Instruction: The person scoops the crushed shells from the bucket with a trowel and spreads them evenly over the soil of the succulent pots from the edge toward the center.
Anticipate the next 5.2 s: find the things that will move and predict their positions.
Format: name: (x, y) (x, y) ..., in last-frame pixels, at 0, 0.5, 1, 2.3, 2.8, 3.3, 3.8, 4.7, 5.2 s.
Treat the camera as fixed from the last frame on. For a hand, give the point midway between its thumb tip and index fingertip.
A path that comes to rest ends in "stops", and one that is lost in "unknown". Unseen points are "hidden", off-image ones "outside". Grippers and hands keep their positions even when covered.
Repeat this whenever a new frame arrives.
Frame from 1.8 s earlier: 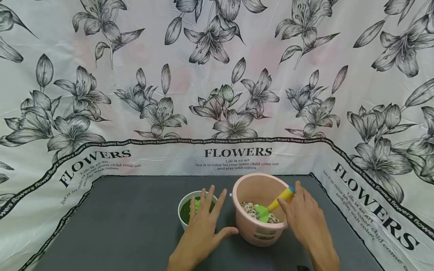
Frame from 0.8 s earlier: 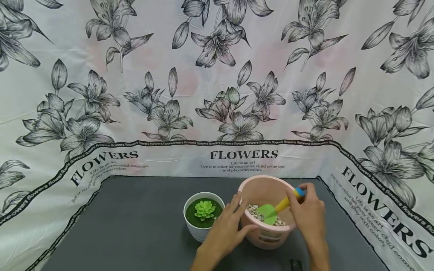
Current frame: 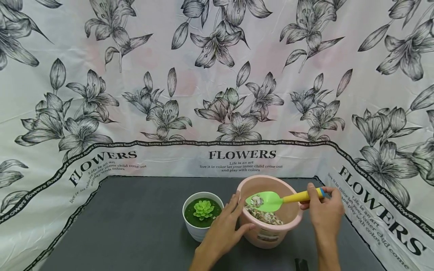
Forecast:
green trowel with yellow and blue handle: (284, 200) (279, 196) (242, 198) (206, 204) (223, 195) (289, 193) (273, 200) (276, 200) (288, 199)
left hand: (252, 208) (237, 205) (194, 205) (196, 222) (194, 229) (224, 196) (252, 205) stops
right hand: (316, 184) (312, 180) (271, 179) (221, 186) (247, 179) (306, 179) (282, 187) (303, 185) (319, 186)

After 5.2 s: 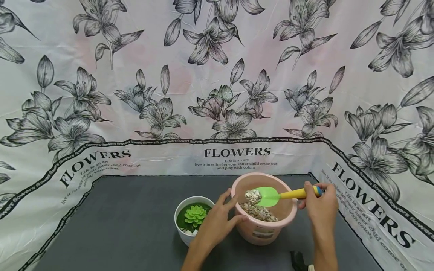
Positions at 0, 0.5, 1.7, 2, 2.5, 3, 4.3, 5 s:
green trowel with yellow and blue handle: (282, 196) (288, 196) (242, 195) (225, 201) (206, 207) (201, 207) (197, 209) (201, 204)
left hand: (246, 203) (246, 204) (197, 204) (184, 214) (187, 215) (191, 227) (189, 230) (186, 229)
right hand: (313, 183) (321, 182) (271, 177) (252, 182) (222, 186) (216, 186) (207, 192) (214, 189)

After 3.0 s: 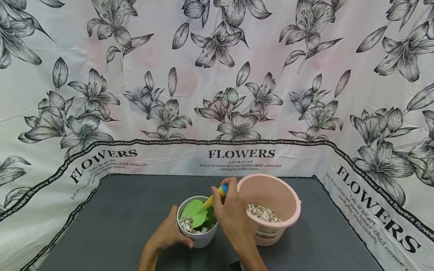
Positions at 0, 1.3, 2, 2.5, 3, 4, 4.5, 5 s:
green trowel with yellow and blue handle: (206, 205) (202, 207) (206, 202) (223, 195) (268, 181) (274, 201) (269, 200) (272, 197)
left hand: (196, 226) (193, 229) (191, 227) (190, 214) (221, 195) (251, 206) stops
right hand: (221, 186) (212, 190) (219, 188) (242, 181) (292, 171) (285, 183) (287, 183) (297, 181)

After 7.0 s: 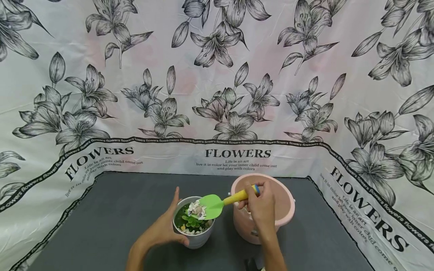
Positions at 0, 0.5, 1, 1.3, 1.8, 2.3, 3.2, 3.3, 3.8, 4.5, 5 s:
green trowel with yellow and blue handle: (225, 202) (208, 207) (203, 208) (196, 208) (196, 210) (200, 205) (280, 192) (279, 195) (270, 191) (267, 201) (266, 202)
left hand: (189, 210) (188, 216) (187, 224) (188, 224) (186, 223) (184, 228) (225, 199) (238, 200) (247, 206) stops
right hand: (252, 183) (224, 189) (215, 191) (206, 194) (209, 194) (216, 192) (294, 178) (287, 181) (275, 189) (279, 190) (289, 190)

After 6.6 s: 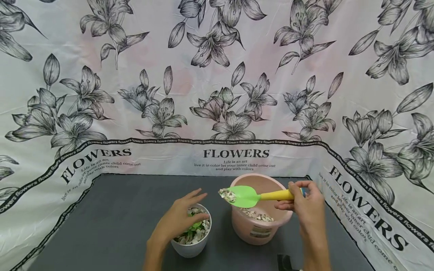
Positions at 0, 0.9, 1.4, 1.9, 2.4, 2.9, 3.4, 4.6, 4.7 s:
green trowel with yellow and blue handle: (262, 196) (213, 214) (194, 215) (200, 207) (264, 180) (264, 198) (262, 199) (278, 197) (278, 197)
left hand: (213, 203) (182, 219) (182, 228) (178, 232) (192, 206) (244, 204) (244, 207) (236, 201) (234, 202)
right hand: (293, 182) (232, 193) (206, 206) (219, 198) (279, 175) (271, 186) (278, 186) (307, 183) (307, 183)

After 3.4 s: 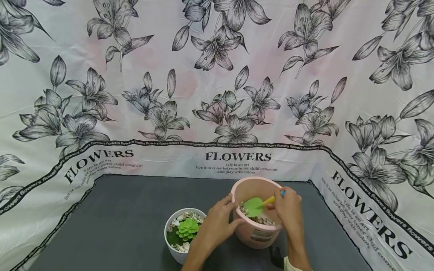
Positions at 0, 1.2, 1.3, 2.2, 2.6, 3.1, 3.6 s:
green trowel with yellow and blue handle: (264, 203) (281, 201) (280, 201) (258, 203) (240, 206) (215, 215) (198, 221)
left hand: (246, 211) (238, 205) (236, 205) (208, 209) (190, 215) (183, 227) (181, 236)
right hand: (280, 190) (310, 188) (309, 187) (285, 187) (265, 189) (236, 194) (211, 203)

